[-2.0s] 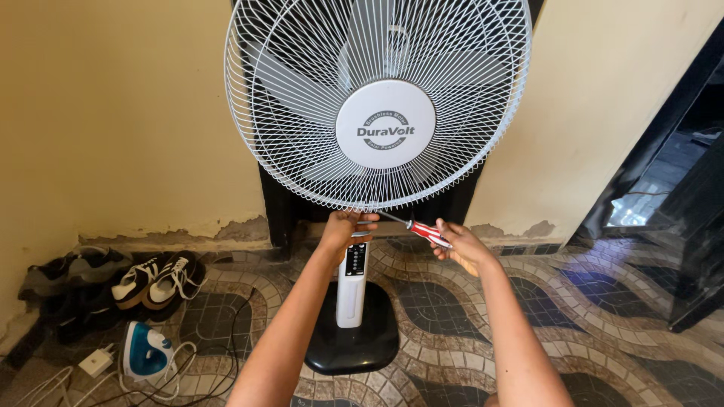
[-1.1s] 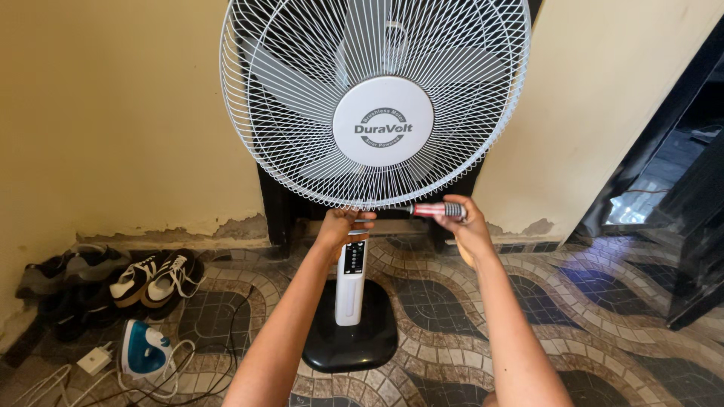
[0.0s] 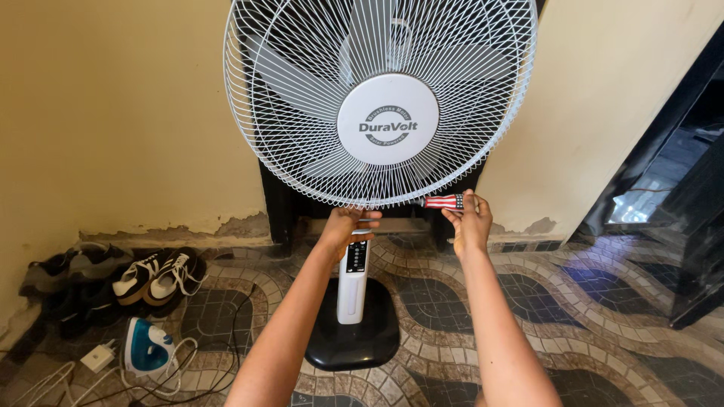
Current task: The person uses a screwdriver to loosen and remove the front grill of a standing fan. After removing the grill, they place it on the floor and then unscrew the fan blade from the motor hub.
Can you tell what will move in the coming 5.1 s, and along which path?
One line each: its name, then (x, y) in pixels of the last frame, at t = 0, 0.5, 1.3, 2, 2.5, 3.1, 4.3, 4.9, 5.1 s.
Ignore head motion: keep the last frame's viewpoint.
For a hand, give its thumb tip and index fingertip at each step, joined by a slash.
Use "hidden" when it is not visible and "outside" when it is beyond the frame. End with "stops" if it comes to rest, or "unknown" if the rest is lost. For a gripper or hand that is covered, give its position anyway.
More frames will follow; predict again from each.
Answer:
right hand: (470, 192)/(465, 194) (463, 196)/(456, 191) (460, 195)/(457, 193) (461, 195)/(454, 197) (464, 191)/(455, 198) (454, 194)/(450, 198) (458, 200)/(460, 185) (460, 198)/(458, 187) (461, 194)/(459, 191)

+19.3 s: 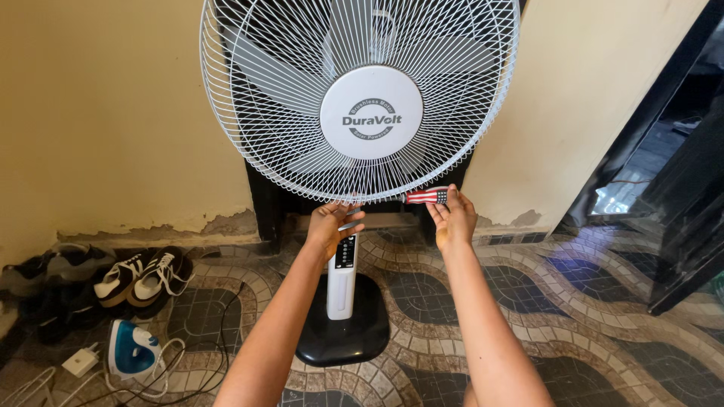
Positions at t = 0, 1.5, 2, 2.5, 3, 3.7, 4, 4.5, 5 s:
right hand: (452, 189)/(453, 190) (445, 193)/(451, 178) (449, 189)/(452, 183) (447, 188)/(454, 180) (451, 185)/(452, 174) (447, 191)/(452, 175) (446, 188)/(451, 181) (447, 185)/(451, 175) (453, 186)/(449, 174)

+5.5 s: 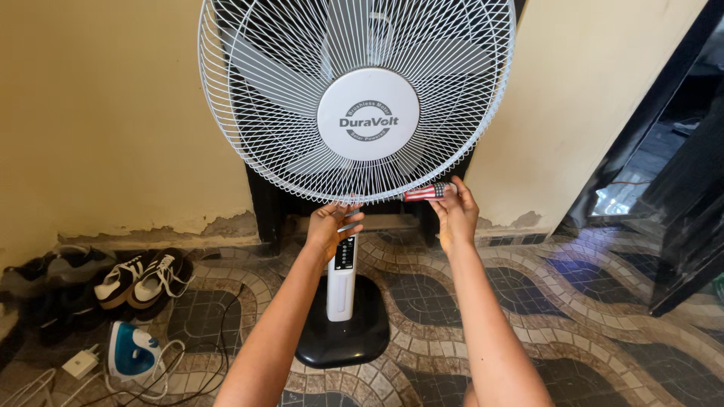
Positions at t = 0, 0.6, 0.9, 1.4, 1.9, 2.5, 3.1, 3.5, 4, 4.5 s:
screwdriver with stars-and-stripes handle: (413, 196) (414, 196) (414, 194) (412, 196) (414, 198) (412, 198) (413, 195) (413, 197) (411, 200) (443, 203)
left hand: (343, 204)/(353, 203) (343, 205)/(353, 204) (343, 204)/(353, 205) (343, 205)/(353, 204) (343, 205)/(353, 203) (342, 205)/(352, 203) (343, 205)/(353, 202) (342, 205)/(352, 204) (342, 205)/(353, 205) (285, 189)/(299, 188)
right hand: (450, 188)/(449, 177) (444, 185)/(442, 178) (449, 189)/(447, 175) (442, 193)/(439, 183) (446, 187)/(440, 182) (446, 191)/(440, 182) (450, 186)/(444, 176) (451, 189)/(443, 181) (442, 195)/(438, 185) (473, 193)/(480, 188)

